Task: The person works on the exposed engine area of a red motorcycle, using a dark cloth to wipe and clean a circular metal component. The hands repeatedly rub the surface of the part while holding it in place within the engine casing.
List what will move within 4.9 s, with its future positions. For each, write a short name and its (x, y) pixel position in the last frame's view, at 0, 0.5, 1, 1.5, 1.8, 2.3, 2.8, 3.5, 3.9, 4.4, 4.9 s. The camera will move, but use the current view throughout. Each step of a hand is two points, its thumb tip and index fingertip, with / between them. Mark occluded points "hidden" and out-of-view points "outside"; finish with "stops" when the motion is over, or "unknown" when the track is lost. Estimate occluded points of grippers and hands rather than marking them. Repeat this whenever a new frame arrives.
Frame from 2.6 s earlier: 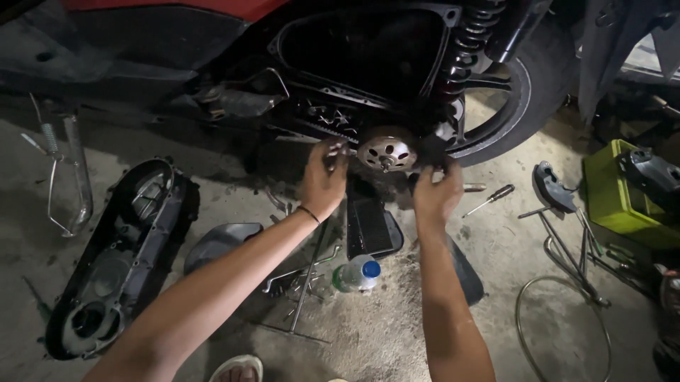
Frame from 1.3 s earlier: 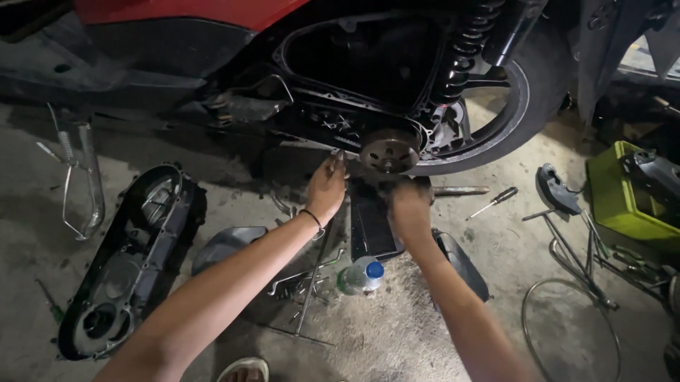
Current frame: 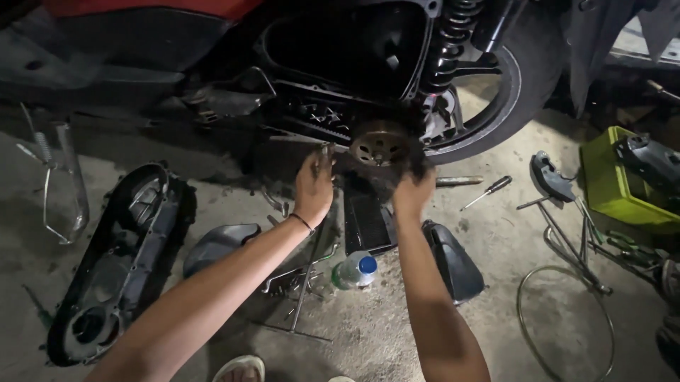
dark cloth: (412, 159) (363, 142) (400, 171) (369, 137) (398, 123) (404, 123) (402, 131) (413, 139) (391, 140) (397, 165) (365, 145)
left hand: (330, 157)/(334, 160) (328, 156)/(327, 156) (336, 158)/(336, 159) (326, 144)/(330, 149) (338, 131)/(340, 138) (382, 123)/(376, 125) (359, 113)/(363, 119) (368, 118)/(368, 120) (358, 114)/(358, 124) (338, 134)/(345, 141) (337, 130)/(342, 141)
right hand: (403, 169)/(423, 160) (364, 163)/(359, 155) (395, 169)/(413, 163) (372, 170)/(364, 150) (406, 150)/(408, 136) (413, 148)/(417, 132) (407, 147)/(418, 130) (410, 154)/(423, 143) (384, 161)/(399, 146) (389, 175)/(403, 171) (382, 151)/(378, 151)

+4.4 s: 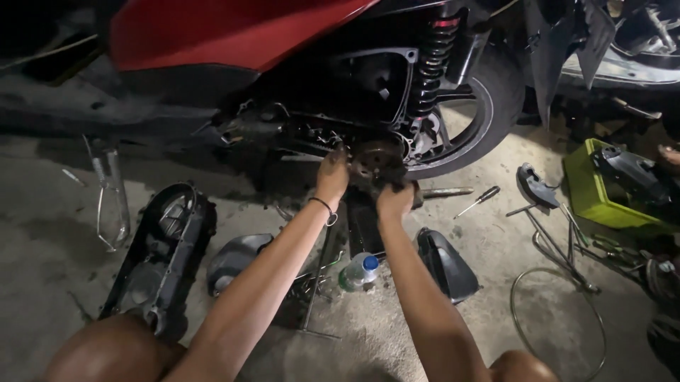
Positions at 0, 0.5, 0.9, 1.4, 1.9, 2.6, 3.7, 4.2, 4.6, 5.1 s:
dark cloth: (394, 176) (365, 159) (418, 160) (420, 160) (413, 160) (418, 166) (434, 177) (375, 155) (390, 190) (375, 160)
left hand: (344, 150)/(350, 156) (343, 146)/(348, 155) (343, 148)/(352, 153) (341, 152)/(349, 157) (348, 151)/(357, 157) (350, 152)/(360, 161) (348, 154)/(356, 159) (343, 156)/(349, 160) (333, 154)/(339, 160) (372, 174)/(368, 166)
right hand: (387, 185)/(400, 181) (381, 164)/(377, 164) (413, 167)/(426, 160) (412, 171)/(425, 161) (409, 171)/(432, 163) (406, 174)/(422, 164) (429, 180)/(449, 177) (366, 174)/(374, 164) (411, 190)/(418, 191) (389, 171)/(402, 156)

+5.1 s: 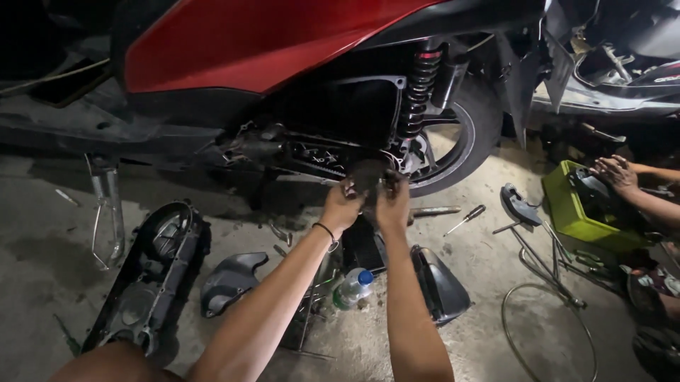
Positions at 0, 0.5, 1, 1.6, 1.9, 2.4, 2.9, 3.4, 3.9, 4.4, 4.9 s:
dark cloth: (369, 176) (369, 176) (363, 174) (390, 193) (375, 178) (393, 192) (354, 176) (409, 191) (346, 195) (388, 183) (361, 180)
left hand: (366, 189)/(362, 181) (366, 193)/(362, 178) (341, 182)/(338, 178) (338, 186)/(334, 181) (342, 185)/(339, 182) (321, 181)/(325, 184) (316, 179)/(323, 182) (300, 179)/(310, 183) (301, 179)/(304, 183) (300, 179)/(311, 184) (296, 180)/(310, 185)
right hand: (383, 186)/(394, 172) (371, 191)/(385, 181) (358, 186)/(364, 178) (390, 199)/(398, 199) (370, 191)/(382, 183) (386, 199)/(401, 197) (349, 194)/(350, 186) (408, 195)/(432, 205) (337, 205)/(342, 194) (384, 194)/(394, 188) (366, 178)/(364, 176)

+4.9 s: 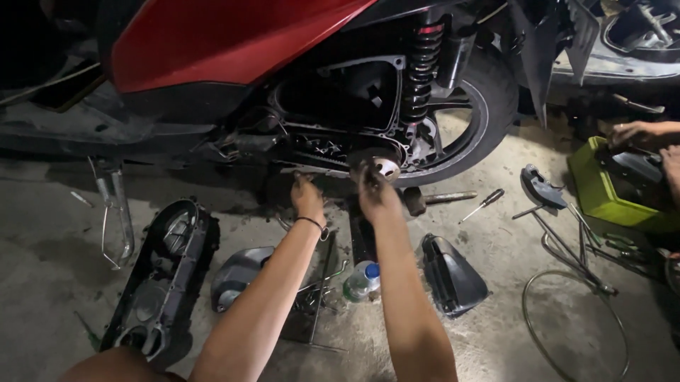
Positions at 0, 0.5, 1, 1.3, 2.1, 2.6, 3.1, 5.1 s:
dark cloth: (368, 172) (421, 180) (352, 192) (388, 198) (385, 172) (367, 176) (429, 165) (416, 158)
left hand: (299, 176)/(314, 180) (300, 178)/(316, 181) (301, 176)/(314, 179) (303, 177)/(316, 179) (299, 178)/(315, 179) (303, 178)/(316, 180) (304, 177)/(320, 180) (312, 185)/(322, 187)
right hand: (372, 171)/(370, 168) (411, 184)/(433, 181) (352, 207)/(356, 200) (387, 194)/(389, 197) (383, 182)/(391, 175) (373, 180)/(369, 179) (418, 167)/(427, 166) (417, 174)/(428, 174)

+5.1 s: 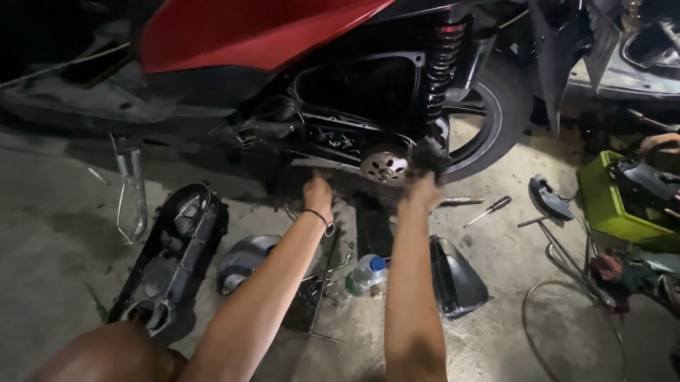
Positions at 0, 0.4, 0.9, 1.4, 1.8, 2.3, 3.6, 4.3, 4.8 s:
dark cloth: (427, 158) (412, 164) (366, 158) (397, 185) (365, 150) (420, 161) (370, 168) (374, 165) (302, 147)
left hand: (323, 176)/(333, 180) (329, 177)/(336, 181) (330, 172)/(337, 177) (324, 173)/(333, 180) (318, 173)/(325, 180) (349, 161)/(354, 168) (360, 171)/(350, 164) (371, 185)/(370, 168) (317, 172)/(314, 163)
right hand: (427, 173)/(437, 174) (410, 172)/(418, 165) (360, 176)/(358, 166) (394, 193)/(399, 188) (367, 152)/(368, 146) (420, 171)/(438, 164) (369, 184)/(378, 166) (387, 185)/(388, 171) (387, 186)/(390, 174)

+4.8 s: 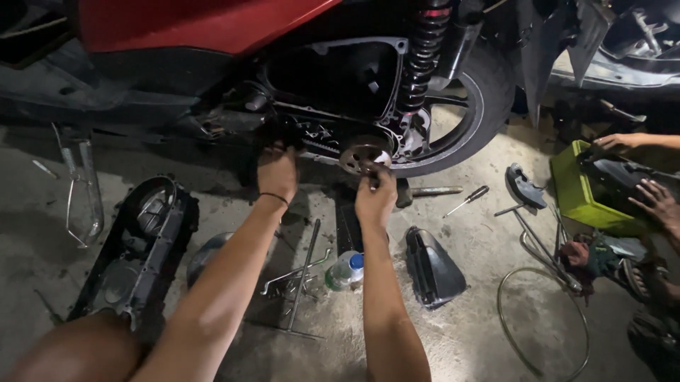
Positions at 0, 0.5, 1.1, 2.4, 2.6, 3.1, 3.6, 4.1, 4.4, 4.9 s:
dark cloth: (276, 136) (313, 151) (278, 141) (308, 150) (313, 154) (280, 145) (325, 145) stops
left hand: (293, 163)/(291, 153) (324, 189)/(332, 162) (290, 169)/(292, 165) (298, 148)/(294, 161) (296, 149)/(284, 166) (270, 158)/(274, 167) (289, 162)/(296, 171) (309, 160)/(307, 160) (330, 159)/(328, 161) (327, 153)/(326, 159)
right hand: (368, 179)/(371, 166) (364, 183)/(367, 173) (336, 186)/(339, 177) (306, 186)/(312, 156) (307, 178)/(317, 159) (282, 159)/(280, 150) (328, 172)/(327, 158) (329, 169)/(327, 156) (332, 176)/(327, 160) (328, 183)/(331, 182)

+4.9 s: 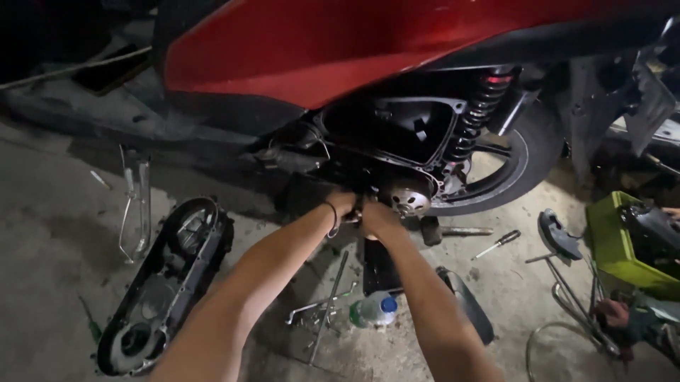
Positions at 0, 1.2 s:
dark cloth: (363, 188) (308, 182)
left hand: (364, 188)/(361, 192) (304, 183)/(302, 189)
right hand: (366, 222)/(368, 220) (316, 226)/(315, 225)

